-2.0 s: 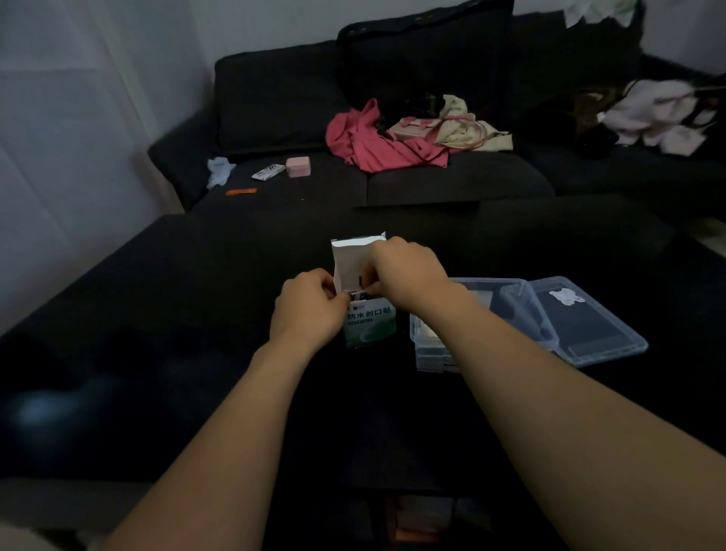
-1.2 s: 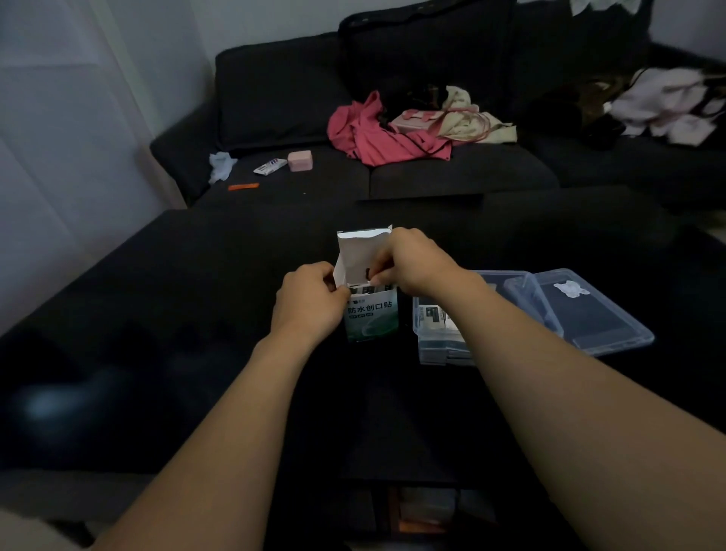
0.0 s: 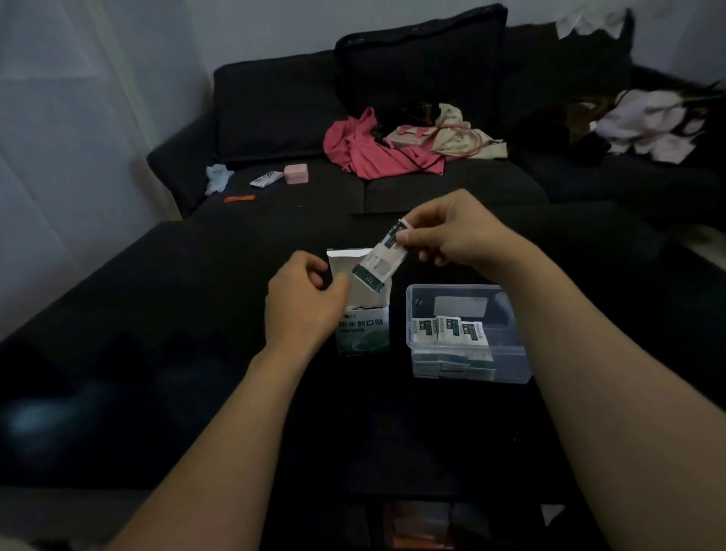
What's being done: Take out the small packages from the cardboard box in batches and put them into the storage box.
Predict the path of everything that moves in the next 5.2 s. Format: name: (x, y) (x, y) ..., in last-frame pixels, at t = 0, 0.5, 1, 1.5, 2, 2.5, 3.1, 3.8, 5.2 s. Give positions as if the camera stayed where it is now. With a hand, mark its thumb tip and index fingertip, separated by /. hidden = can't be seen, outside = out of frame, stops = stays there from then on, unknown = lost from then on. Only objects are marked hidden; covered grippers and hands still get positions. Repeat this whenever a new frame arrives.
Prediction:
bunch of small white and green packets: (381, 257) (419, 280) (457, 277) (471, 281) (488, 330) (480, 333) stops
left hand: (342, 270)/(330, 270) (401, 270)/(429, 287) (435, 262)/(451, 280) (445, 262)/(457, 282) (476, 366)/(452, 332) (473, 367)/(448, 344) (404, 260)/(412, 250) (345, 299)/(339, 296) (343, 301)/(341, 293)
right hand: (403, 238)/(398, 240) (427, 261)/(409, 248) (460, 261)/(435, 250) (474, 252)/(455, 252) (486, 311)/(466, 315) (478, 334)/(454, 311) (465, 289)/(449, 271) (365, 293)/(361, 283) (367, 283)/(363, 269)

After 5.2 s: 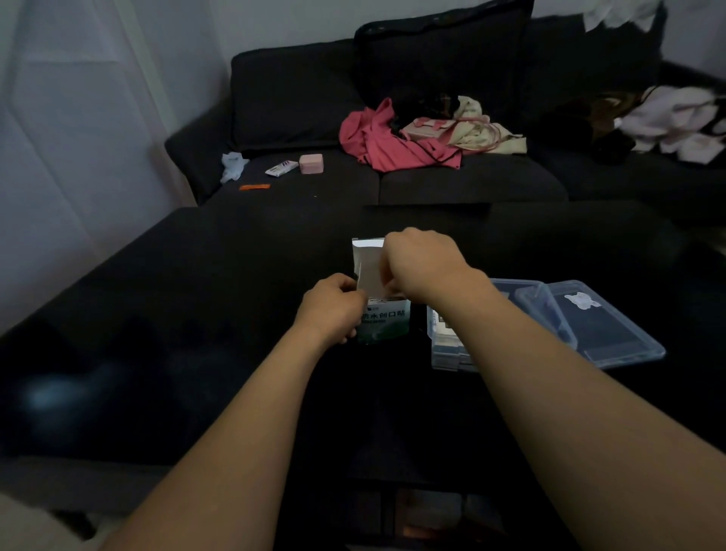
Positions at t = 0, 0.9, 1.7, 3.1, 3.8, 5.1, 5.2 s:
bunch of small white and green packets: hidden hidden (380, 287) (430, 256) (444, 250) (519, 271) (546, 284)
left hand: (363, 290)/(361, 282) (365, 289)/(367, 277) (368, 286)/(357, 273) (409, 238)/(447, 253) (414, 242)/(444, 250) (526, 295)/(504, 273) (537, 327)/(506, 281)
right hand: (390, 273)/(385, 259) (392, 270)/(390, 263) (402, 273)/(387, 272) (439, 236)/(434, 221) (483, 224)/(476, 228) (532, 247)/(525, 253) (552, 256)/(549, 263)

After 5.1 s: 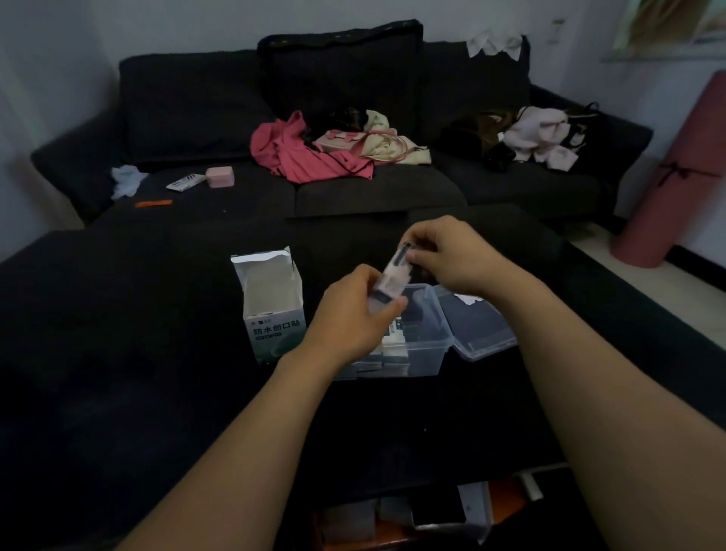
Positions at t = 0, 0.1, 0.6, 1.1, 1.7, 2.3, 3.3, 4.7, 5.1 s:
bunch of small white and green packets: (391, 278) (419, 288) (418, 328) (417, 330) stops
left hand: (405, 300)/(388, 280) (417, 328)/(393, 287) (397, 371)/(393, 326) (398, 368)/(397, 331) (402, 351)/(395, 319) (256, 297)/(238, 295) (260, 305)/(256, 301) (259, 305)/(259, 304) (249, 304)/(249, 316)
right hand: (408, 254)/(402, 260) (429, 261)/(426, 267) (420, 316)/(407, 305) (413, 316)/(407, 300) (403, 294)/(399, 285) (266, 307)/(270, 302) (279, 298)/(278, 286) (283, 306)/(279, 297) (282, 296)/(277, 295)

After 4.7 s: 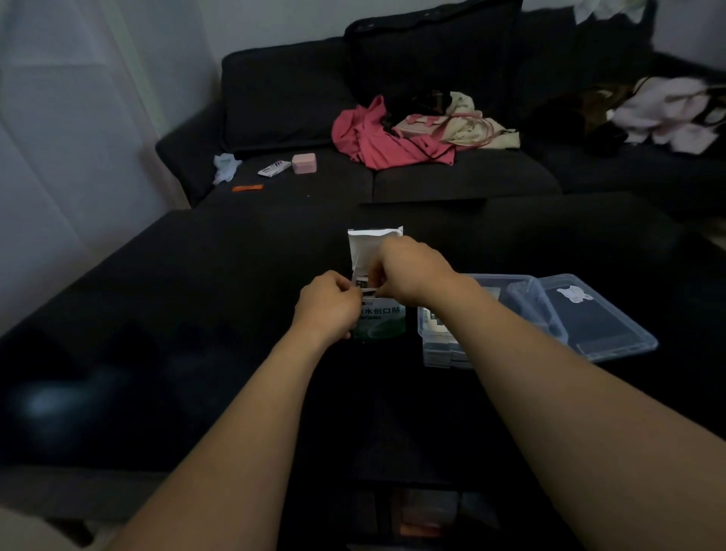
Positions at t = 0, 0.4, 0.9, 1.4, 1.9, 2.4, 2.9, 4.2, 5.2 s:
bunch of small white and green packets: (362, 283) (366, 278) (398, 238) (416, 273) (440, 275) (438, 269) (448, 263) (528, 322) (519, 328)
left hand: (357, 285)/(356, 284) (348, 283)/(348, 294) (344, 270)/(344, 286) (404, 259)/(414, 271) (420, 257)/(451, 277) (460, 283)/(463, 274) (457, 271)/(442, 257) (521, 370)/(495, 346) (354, 234)/(341, 227)
right hand: (378, 288)/(374, 279) (379, 278)/(375, 276) (415, 226)/(418, 225) (428, 258)/(425, 252) (450, 249)/(445, 238) (411, 238)/(409, 246) (451, 239)/(435, 234) (523, 313)/(500, 310) (401, 252)/(395, 244)

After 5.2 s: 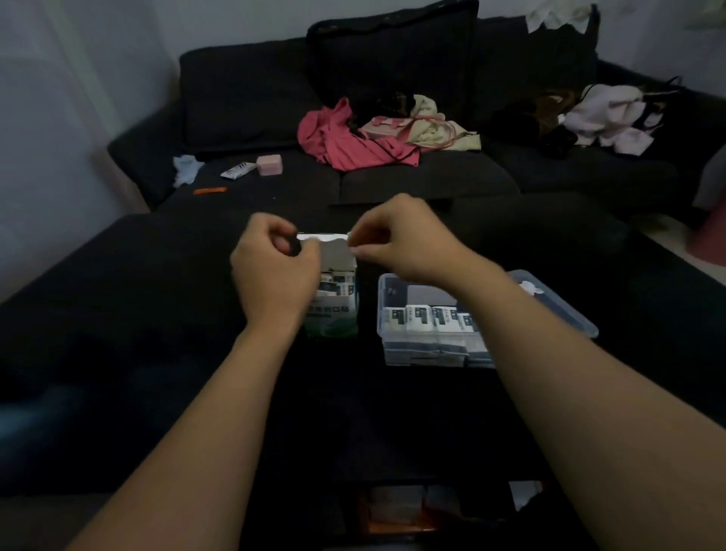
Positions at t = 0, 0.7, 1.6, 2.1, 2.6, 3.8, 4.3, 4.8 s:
bunch of small white and green packets: hidden hidden (337, 244) (363, 277) (435, 263) (481, 275) (479, 315) (470, 317)
left hand: (307, 237)/(293, 230) (328, 290)/(321, 302) (292, 215)/(304, 235) (348, 240)/(382, 278) (424, 243)/(440, 271) (486, 275)/(468, 265) (460, 357)/(448, 335) (461, 353)/(453, 331)
right hand: (354, 253)/(349, 246) (336, 276)/(329, 264) (369, 234)/(362, 236) (373, 257)/(354, 246) (449, 239)/(434, 237) (492, 243)/(476, 252) (471, 295)/(452, 298) (471, 312)/(454, 294)

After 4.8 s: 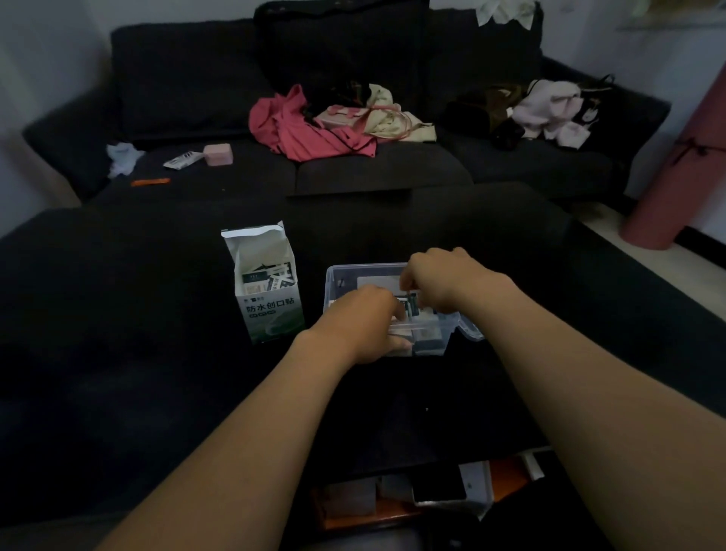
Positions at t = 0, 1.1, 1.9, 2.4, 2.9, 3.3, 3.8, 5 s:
green and white cardboard box: (268, 294) (268, 294) (275, 292) (273, 279) (268, 281) (264, 279) (255, 291) (243, 290)
bunch of small white and green packets: hidden hidden hidden hidden hidden (265, 285) (262, 262) (353, 293)
left hand: (409, 343)/(402, 321) (413, 337)/(404, 316) (248, 282)/(256, 285) (244, 271)/(253, 261) (239, 275)/(241, 263) (239, 277)/(244, 263) (224, 283)/(230, 287) (337, 275)/(332, 263)
right hand: (419, 301)/(403, 284) (416, 281)/(394, 268) (283, 272)/(262, 256) (269, 276)/(260, 249) (274, 275)/(269, 268) (279, 288)/(270, 270) (264, 240)/(267, 249) (361, 272)/(352, 278)

